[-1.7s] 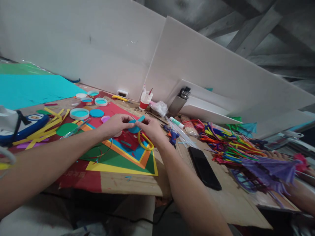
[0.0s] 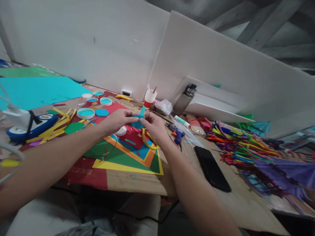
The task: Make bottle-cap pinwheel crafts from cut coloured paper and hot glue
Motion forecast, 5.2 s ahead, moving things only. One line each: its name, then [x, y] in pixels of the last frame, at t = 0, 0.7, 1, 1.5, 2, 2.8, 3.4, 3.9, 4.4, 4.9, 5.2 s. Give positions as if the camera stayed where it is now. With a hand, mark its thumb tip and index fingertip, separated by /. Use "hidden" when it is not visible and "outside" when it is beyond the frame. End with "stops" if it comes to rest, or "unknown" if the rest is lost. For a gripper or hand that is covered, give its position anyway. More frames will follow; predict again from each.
teal paper-covered cap with paper strip: [138, 122] [132, 117] [131, 115] [128, 111] [128, 113] [126, 114] [132, 123] [134, 124] stops
red and clear pen: hidden hidden hidden [152, 91] [149, 90] [152, 95] [153, 115] [153, 121] stops
left hand: [141, 119]/[141, 120] [136, 113]/[136, 114] [134, 111]/[134, 112] [131, 107]/[131, 108] [131, 108]/[130, 110] [131, 108]/[131, 106] [139, 116]/[140, 113] [141, 120]/[141, 114] stops
right hand: [140, 119]/[143, 121] [145, 113]/[147, 116] [155, 102]/[154, 109] [152, 92]/[153, 92] [151, 91]/[151, 91] [155, 87]/[152, 89] [147, 108]/[144, 109] [141, 115]/[142, 114] [140, 116]/[141, 115] stops

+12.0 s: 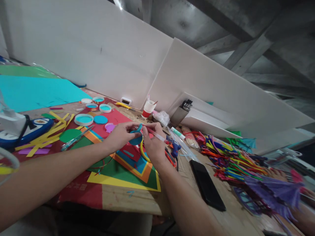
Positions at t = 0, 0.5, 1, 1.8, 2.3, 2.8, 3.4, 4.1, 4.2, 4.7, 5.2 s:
teal paper-covered cap with paper strip: [136, 137] [136, 136] [136, 136] [135, 136] [135, 137] [129, 126] [128, 126] [127, 124] [128, 123] [133, 131] [137, 130]
left hand: [142, 134]/[145, 126] [143, 134]/[145, 125] [143, 134]/[144, 126] [143, 132]/[143, 125] [143, 133]/[144, 126] [133, 122]/[132, 117] [131, 122]/[129, 118] [130, 120]/[127, 118] [130, 121]/[127, 117] [137, 127]/[132, 130] [135, 116]/[134, 126]

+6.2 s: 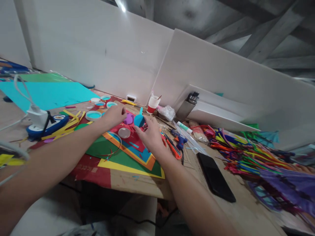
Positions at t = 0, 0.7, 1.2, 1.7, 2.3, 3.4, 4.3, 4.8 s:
left hand: [125, 115]/[125, 115] [141, 117]/[137, 116] [141, 115]/[144, 115] [141, 114]/[144, 114] [144, 118]/[147, 115] [142, 122]/[147, 119] [144, 123]/[146, 121] [145, 123]/[146, 122]
right hand: [136, 125]/[138, 120] [137, 124]/[141, 116] [140, 124]/[143, 115] [140, 124]/[143, 113] [145, 121]/[144, 114] [145, 120]/[146, 120] [145, 120]/[146, 118] [145, 120]/[145, 118]

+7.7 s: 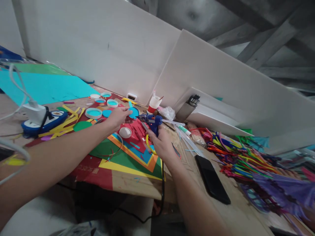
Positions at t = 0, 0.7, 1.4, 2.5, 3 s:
blue hot glue gun: [153, 123] [152, 123] [153, 123] [152, 125] [185, 123]
left hand: [133, 111]/[134, 112] [135, 112]/[135, 113] [135, 111]/[135, 113] [135, 110]/[136, 112] [130, 108]/[129, 108]
right hand: [149, 129]/[149, 125] [148, 130]/[148, 124] [149, 130]/[149, 124] [149, 130]/[148, 122] [179, 123]/[177, 126]

